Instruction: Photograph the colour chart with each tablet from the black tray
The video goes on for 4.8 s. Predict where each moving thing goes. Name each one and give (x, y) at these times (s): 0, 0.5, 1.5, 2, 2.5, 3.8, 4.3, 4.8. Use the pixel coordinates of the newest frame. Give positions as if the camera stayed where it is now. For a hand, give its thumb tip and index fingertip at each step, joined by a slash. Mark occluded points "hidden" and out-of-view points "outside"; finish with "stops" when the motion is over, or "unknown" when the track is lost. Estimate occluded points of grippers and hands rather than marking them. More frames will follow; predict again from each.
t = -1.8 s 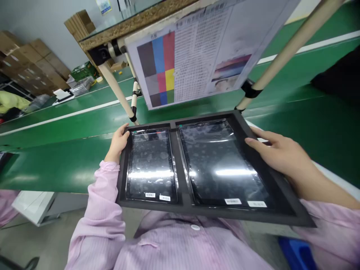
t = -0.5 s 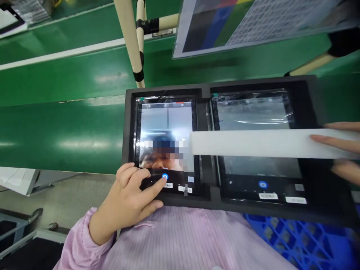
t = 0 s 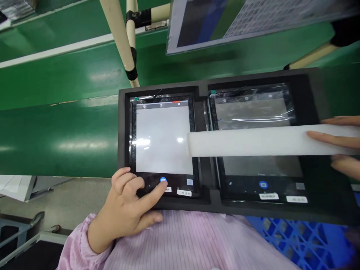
black tablet: (163, 146) (163, 146) (163, 146) (163, 146) (163, 146) (178, 201) (189, 159) (214, 161)
white foam strip: hidden hidden (256, 138) (290, 136) (330, 133) stops
left hand: (160, 213)/(162, 185) (200, 217)/(206, 205) (225, 216)/(234, 199) (146, 208)/(147, 191) (123, 194)/(129, 175) unknown

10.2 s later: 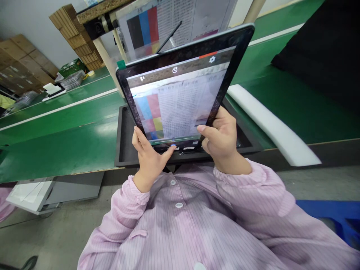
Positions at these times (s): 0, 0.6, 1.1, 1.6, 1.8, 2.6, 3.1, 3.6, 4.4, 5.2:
black tablet: (178, 102) (177, 103) (175, 108) (175, 109) (173, 110) (157, 110) (155, 117) (143, 131) (129, 134) (129, 134)
black tablet: hidden hidden hidden hidden hidden hidden hidden (199, 124) (185, 101) (175, 94)
left hand: (174, 145)/(134, 126) (177, 147)/(134, 126) (174, 146)/(135, 128) (169, 146)/(133, 125) (137, 130)/(137, 120) (127, 123)/(127, 119) (122, 123)/(125, 119) (127, 124)/(131, 124) (173, 133)/(146, 110) (172, 135)/(132, 117)
right hand: (195, 126)/(196, 110) (195, 126)/(197, 109) (195, 126)/(193, 110) (195, 125)/(193, 109) (194, 121)/(192, 105) (192, 85)/(191, 47) (207, 76)/(203, 48) (211, 119)/(220, 127) (230, 91)/(211, 84) (219, 87)/(188, 101)

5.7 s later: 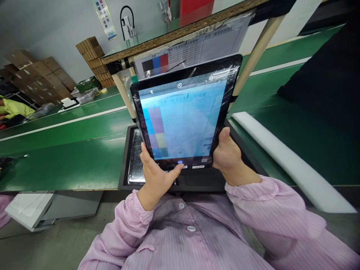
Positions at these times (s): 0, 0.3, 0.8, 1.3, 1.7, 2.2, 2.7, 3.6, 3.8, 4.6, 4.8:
black tablet: (182, 120) (182, 119) (182, 119) (182, 119) (181, 124) (192, 140) (211, 149) (209, 155) (206, 156) (210, 151) (210, 154)
left hand: (180, 162)/(140, 143) (180, 161)/(141, 143) (181, 162)/(142, 143) (184, 163)/(141, 143) (164, 163)/(141, 140) (155, 155)/(149, 142) (187, 151)/(183, 143) (209, 117)/(222, 113) (212, 116)/(221, 119) (196, 114)/(213, 108) (182, 127)/(192, 126)

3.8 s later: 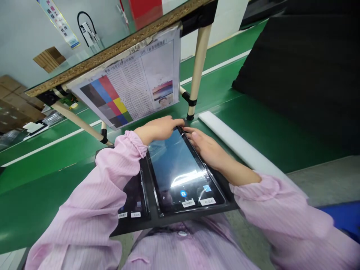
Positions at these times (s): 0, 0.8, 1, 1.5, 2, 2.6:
left hand: (173, 129)/(183, 128) (153, 135)/(168, 124) (142, 151)/(154, 145) (173, 134)/(184, 133) (179, 134)/(185, 135) (114, 178)/(127, 172)

